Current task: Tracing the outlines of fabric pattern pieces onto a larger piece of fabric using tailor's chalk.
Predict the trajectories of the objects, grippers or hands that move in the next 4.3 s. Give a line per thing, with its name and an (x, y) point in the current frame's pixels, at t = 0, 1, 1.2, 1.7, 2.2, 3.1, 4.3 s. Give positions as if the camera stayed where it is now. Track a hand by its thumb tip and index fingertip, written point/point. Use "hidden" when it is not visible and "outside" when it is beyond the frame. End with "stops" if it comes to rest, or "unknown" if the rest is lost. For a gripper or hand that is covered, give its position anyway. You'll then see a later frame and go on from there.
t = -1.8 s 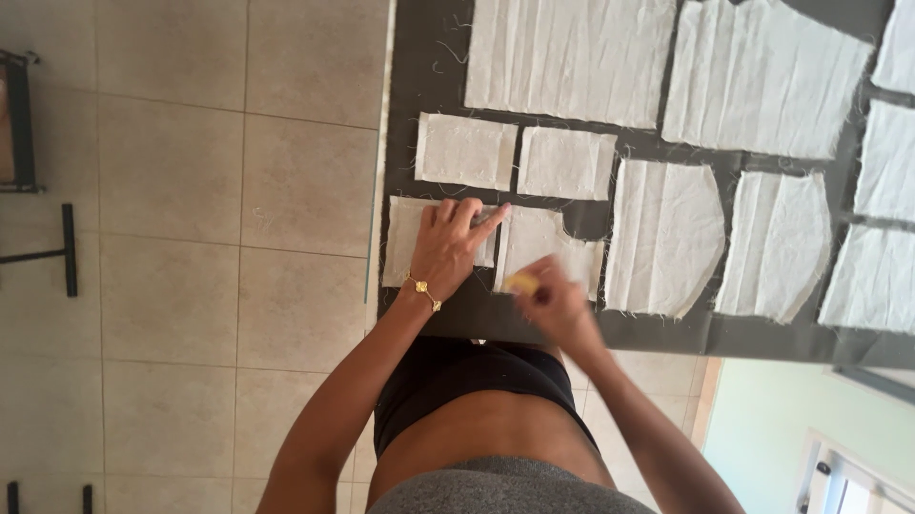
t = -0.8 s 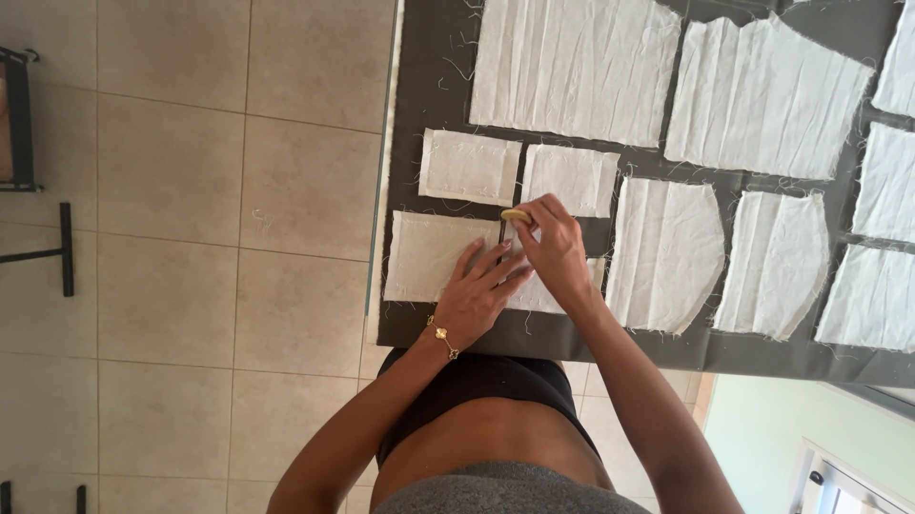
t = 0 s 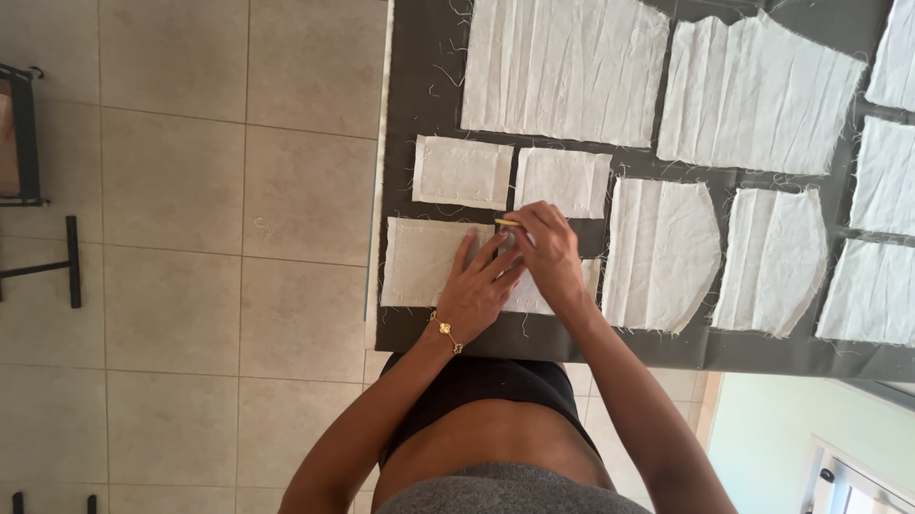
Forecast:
yellow tailor's chalk: (508, 223) (552, 229) (558, 230) (588, 228) (521, 244) (495, 274) (485, 223)
left hand: (517, 275)/(527, 261) (519, 279)/(535, 258) (520, 280)/(535, 258) (519, 293)/(538, 272) (453, 307)/(470, 280) (392, 265)/(372, 237) (476, 274)/(489, 243)
right hand: (508, 226)/(505, 220) (554, 232)/(551, 226) (560, 234)/(556, 229) (587, 233)/(583, 224) (519, 247)/(518, 241) (493, 278)/(498, 275) (489, 225)/(484, 223)

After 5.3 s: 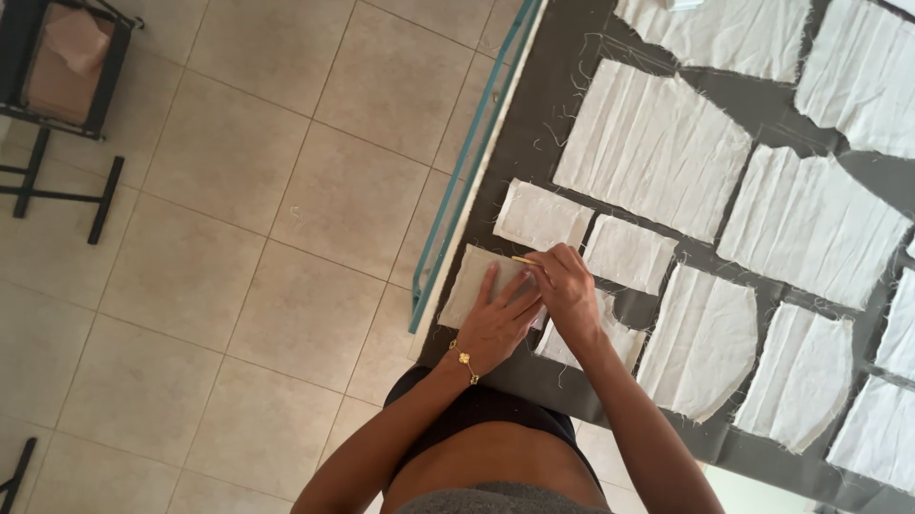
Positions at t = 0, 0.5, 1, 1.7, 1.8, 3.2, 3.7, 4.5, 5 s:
yellow tailor's chalk: (526, 261) (488, 250) (468, 241) (459, 340) (450, 332) (473, 339) (487, 346) (501, 344) (500, 342)
left hand: (535, 314)/(548, 295) (530, 314)/(547, 294) (530, 318)/(543, 296) (461, 305)/(476, 285) (462, 309)/(476, 285) (457, 322)/(474, 286) (457, 323)/(474, 288) (475, 348)/(490, 334) (474, 345)/(489, 335)
right hand: (526, 264)/(525, 259) (487, 251)/(490, 250) (464, 242)/(466, 240) (456, 342)/(458, 337) (448, 335)/(453, 331) (474, 341)/(471, 338) (491, 349)/(483, 343) (510, 342)/(502, 345) (510, 338)/(507, 346)

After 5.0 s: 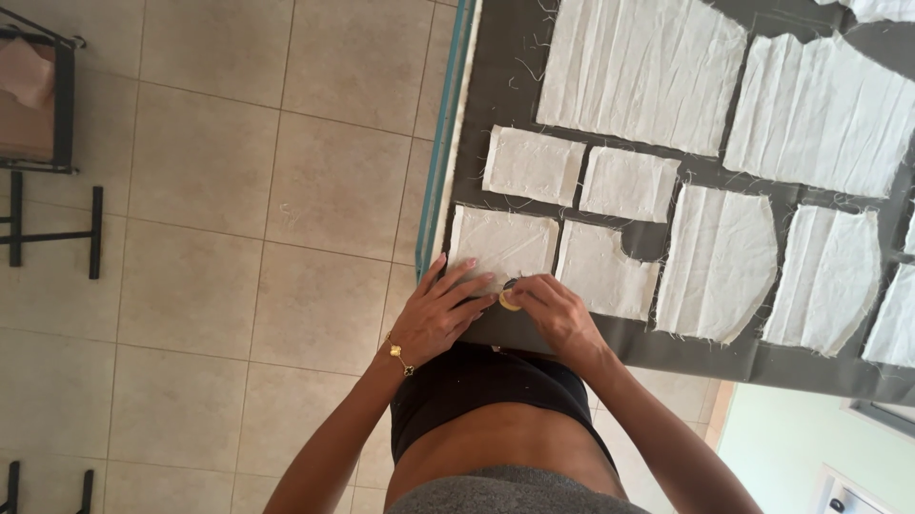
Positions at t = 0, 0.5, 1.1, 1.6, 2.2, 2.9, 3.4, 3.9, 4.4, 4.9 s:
yellow tailor's chalk: (508, 301) (518, 289) (526, 286) (544, 285) (550, 285) (576, 316) (562, 255) (513, 264) (535, 272) (568, 214)
left hand: (482, 310)/(495, 296) (482, 310)/(495, 297) (483, 311)/(496, 298) (484, 312)/(499, 298) (486, 313)/(500, 299) (483, 317)/(503, 310) (475, 305)/(494, 303) (271, 108)/(310, 116) (446, 150)/(475, 163) (543, 163)/(568, 182)
right hand: (516, 295)/(515, 305) (528, 285)/(526, 293) (540, 283)/(527, 279) (552, 290)/(543, 280) (558, 289)/(551, 282) (571, 317)/(574, 315) (560, 268)/(565, 240) (503, 266)/(516, 270) (535, 269)/(551, 280) (561, 207)/(575, 222)

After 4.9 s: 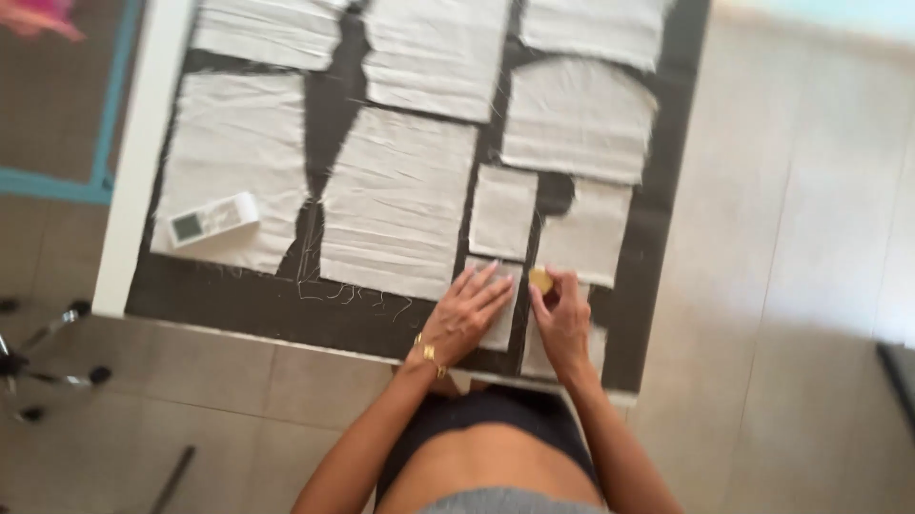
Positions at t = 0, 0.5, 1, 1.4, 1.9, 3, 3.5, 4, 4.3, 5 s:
yellow tailor's chalk: (540, 280) (524, 285) (522, 277) (519, 298) (518, 306) (538, 363) (457, 353) (448, 353) (455, 356) (488, 360)
left hand: (497, 308)/(516, 288) (495, 313)/(512, 285) (493, 313)/(511, 284) (492, 313)/(511, 284) (494, 313)/(512, 285) (490, 316)/(508, 296) (465, 331)/(476, 329) (468, 337)/(481, 330) (470, 338)/(483, 332) (453, 329)/(498, 342)
right hand: (533, 286)/(548, 273) (513, 294)/(525, 282) (514, 285)/(522, 277) (511, 305)/(521, 295) (508, 311)/(519, 301) (524, 370)/(550, 358) (440, 355)/(467, 354) (432, 353)/(457, 355) (439, 357)/(464, 358) (474, 357)/(497, 361)

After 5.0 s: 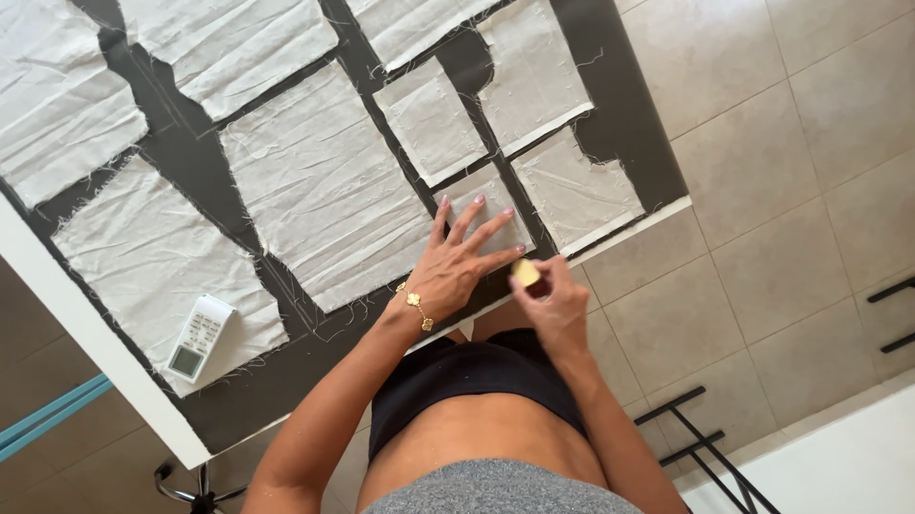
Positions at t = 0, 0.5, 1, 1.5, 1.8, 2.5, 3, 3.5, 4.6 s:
yellow tailor's chalk: (526, 273) (543, 262) (485, 231) (448, 233) (441, 222) (455, 231) (461, 248) (478, 294) (428, 195)
left hand: (474, 269)/(522, 250) (473, 269)/(523, 251) (477, 287)/(490, 266) (470, 293)/(473, 278) (466, 295)/(474, 279) (416, 266)/(423, 231) (408, 255)/(423, 218) (414, 253)/(428, 220) (459, 248)/(465, 223)
right hand: (511, 280)/(534, 267) (529, 266)/(552, 249) (477, 239)/(482, 219) (444, 238)/(445, 224) (438, 227)/(439, 214) (451, 235)/(458, 220) (453, 253)/(456, 243) (471, 296)/(473, 285) (439, 189)/(427, 189)

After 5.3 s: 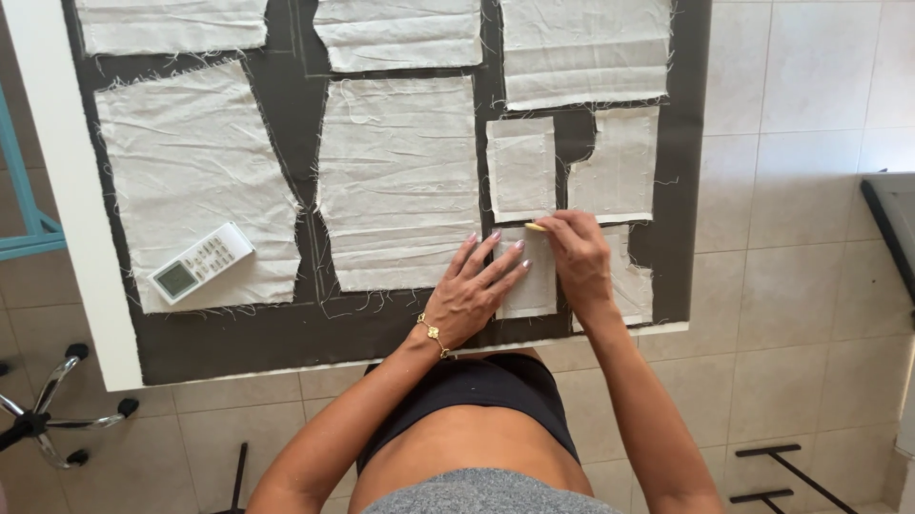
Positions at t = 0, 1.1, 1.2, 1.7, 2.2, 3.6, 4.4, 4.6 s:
yellow tailor's chalk: (536, 227) (626, 213) (617, 216) (601, 215) (565, 258) (568, 224) (553, 182) (554, 182)
left hand: (506, 286)/(529, 264) (510, 230)/(503, 203) (510, 200)/(488, 162) (512, 172)/(495, 126) (523, 169)/(510, 129) (516, 172)/(513, 134) (499, 174)/(491, 131) (500, 174)/(492, 131)
right hand: (546, 226)/(539, 223) (620, 213)/(624, 210) (611, 216)/(614, 212) (593, 220)/(598, 216) (557, 259)/(564, 258) (559, 222)/(562, 223) (549, 191)/(556, 187) (549, 192)/(556, 187)

